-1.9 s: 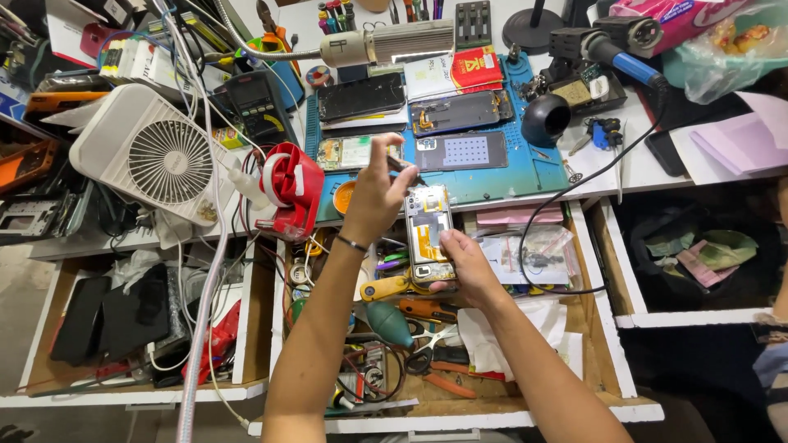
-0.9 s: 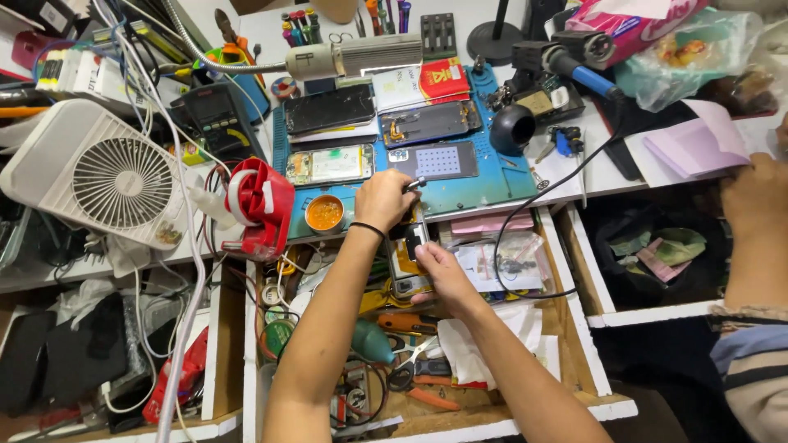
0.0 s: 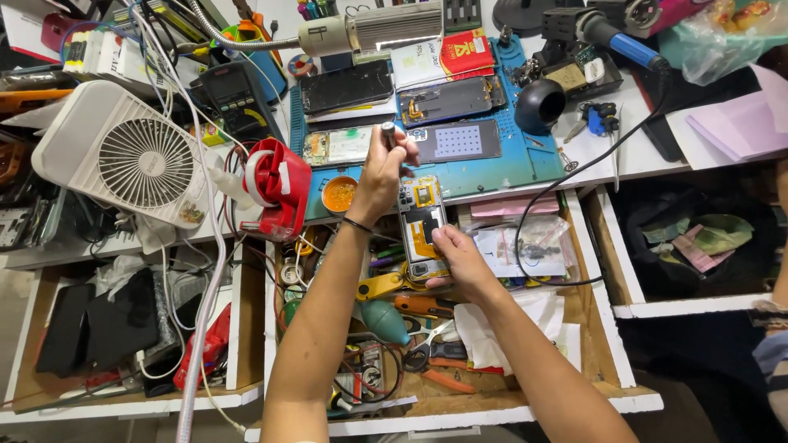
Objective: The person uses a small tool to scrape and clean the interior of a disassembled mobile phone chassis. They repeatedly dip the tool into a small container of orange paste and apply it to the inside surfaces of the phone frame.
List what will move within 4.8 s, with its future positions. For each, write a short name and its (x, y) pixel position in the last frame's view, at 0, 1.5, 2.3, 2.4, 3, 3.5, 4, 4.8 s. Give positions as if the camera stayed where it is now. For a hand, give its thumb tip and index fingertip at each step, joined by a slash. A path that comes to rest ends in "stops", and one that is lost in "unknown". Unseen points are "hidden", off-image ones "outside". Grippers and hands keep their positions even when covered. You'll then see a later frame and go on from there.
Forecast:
small black screwdriver with silver cap: (394, 144) (419, 161) (418, 160) (419, 160) (429, 161) (429, 170) (432, 172) (429, 159)
left hand: (402, 150)/(406, 139) (432, 151)/(426, 142) (432, 151)/(424, 141) (432, 152)/(426, 142) (437, 152)/(430, 139) (440, 159)/(433, 141) (452, 157)/(434, 132) (432, 159)/(433, 139)

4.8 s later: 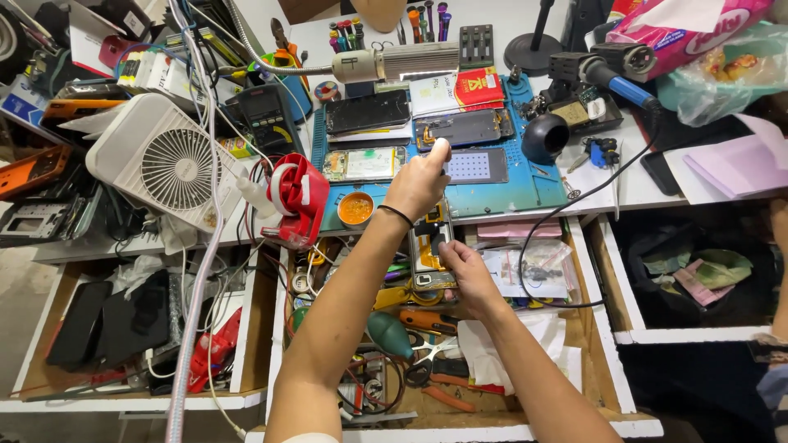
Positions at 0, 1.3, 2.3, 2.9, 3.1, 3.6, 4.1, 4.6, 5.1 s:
small black screwdriver with silver cap: (442, 178) (444, 192) (439, 192) (429, 179) (415, 177) (392, 258) (385, 264) stops
left hand: (445, 178)/(447, 160) (446, 196)/(439, 194) (441, 196)/(434, 194) (428, 182)/(427, 182) (428, 177)/(412, 193) (421, 258)/(403, 274) (417, 264)/(397, 275) stops
right hand: (440, 242)/(439, 259) (440, 243)/(440, 260) (439, 244)/(440, 259) (440, 243)/(441, 259) (441, 243)/(441, 260) (439, 243)/(439, 260) (470, 201)/(481, 227) (459, 159)/(461, 165) (454, 201)/(467, 172)

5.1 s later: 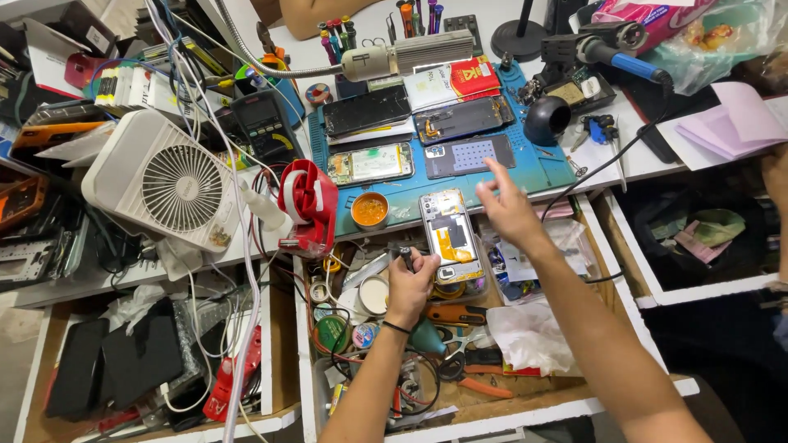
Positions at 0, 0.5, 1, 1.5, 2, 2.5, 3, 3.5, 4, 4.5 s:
disassembled phone chassis with orange flex cables: (451, 236) (467, 242) (470, 241) (471, 243) (470, 243) (470, 243) (461, 249) (454, 251) (455, 255) (458, 256)
small black screwdriver with silver cap: (408, 258) (419, 274) (423, 276) (424, 278) (426, 278) (426, 279) (416, 267) (376, 236) (442, 187) (445, 184)
left hand: (437, 255)/(420, 271) (455, 270)/(430, 287) (457, 272)/(432, 288) (460, 273)/(434, 290) (460, 273)/(434, 291) (460, 274)/(434, 290) (445, 261)/(425, 275) (383, 237)/(369, 223) (450, 180)/(451, 169) (452, 176)/(454, 168)
right hand: (477, 188)/(483, 158) (478, 227)/(485, 187) (479, 231)/(487, 189) (480, 229)/(485, 189) (479, 229)/(483, 191) (481, 230)/(485, 189) (471, 244)/(471, 203) (463, 257)/(441, 258) stops

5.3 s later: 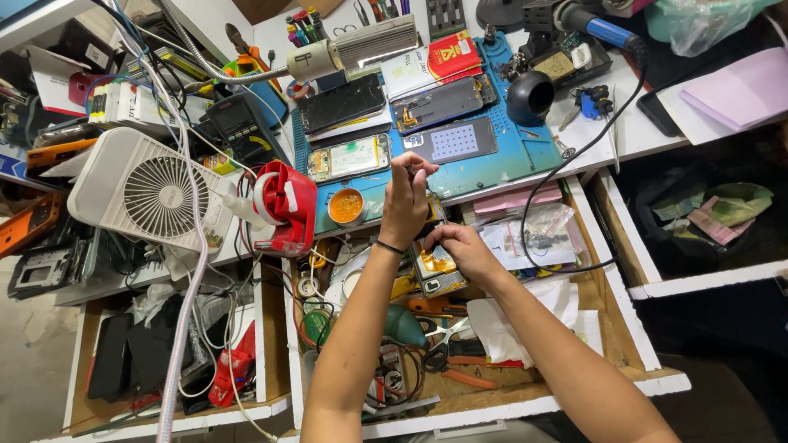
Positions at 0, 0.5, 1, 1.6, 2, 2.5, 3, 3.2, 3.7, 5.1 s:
small black screwdriver with silver cap: (412, 180) (426, 181) (432, 178) (431, 179) (431, 173) (428, 164) (429, 185) stops
left hand: (421, 170)/(421, 165) (434, 175)/(426, 164) (437, 181)/(435, 159) (439, 178)/(430, 149) (433, 174)/(441, 153) (419, 174)/(429, 151) (432, 190)/(420, 192) stops
right hand: (441, 248)/(421, 250) (440, 240)/(424, 220) (439, 236)/(432, 200) stops

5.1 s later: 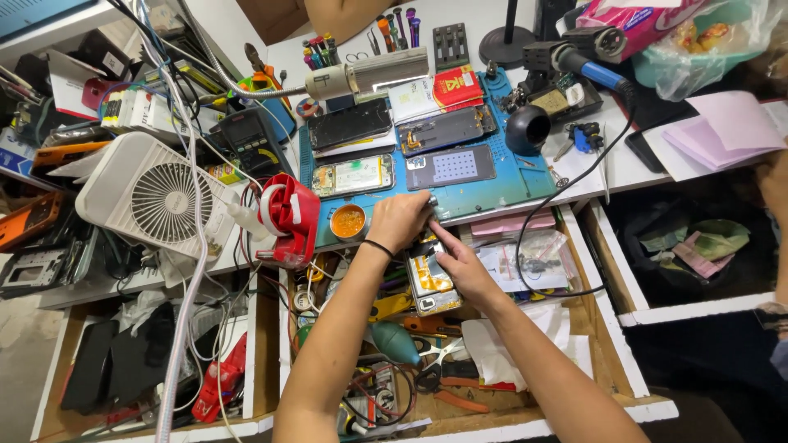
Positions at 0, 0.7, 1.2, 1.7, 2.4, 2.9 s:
small black screwdriver with silver cap: (430, 206) (425, 176) (434, 212) (409, 171) (418, 202) (412, 196)
left hand: (430, 210)/(421, 210) (427, 178)/(429, 149) (434, 214)/(430, 212) (419, 176)/(410, 134) (430, 205)/(422, 187) (422, 199)/(415, 181)

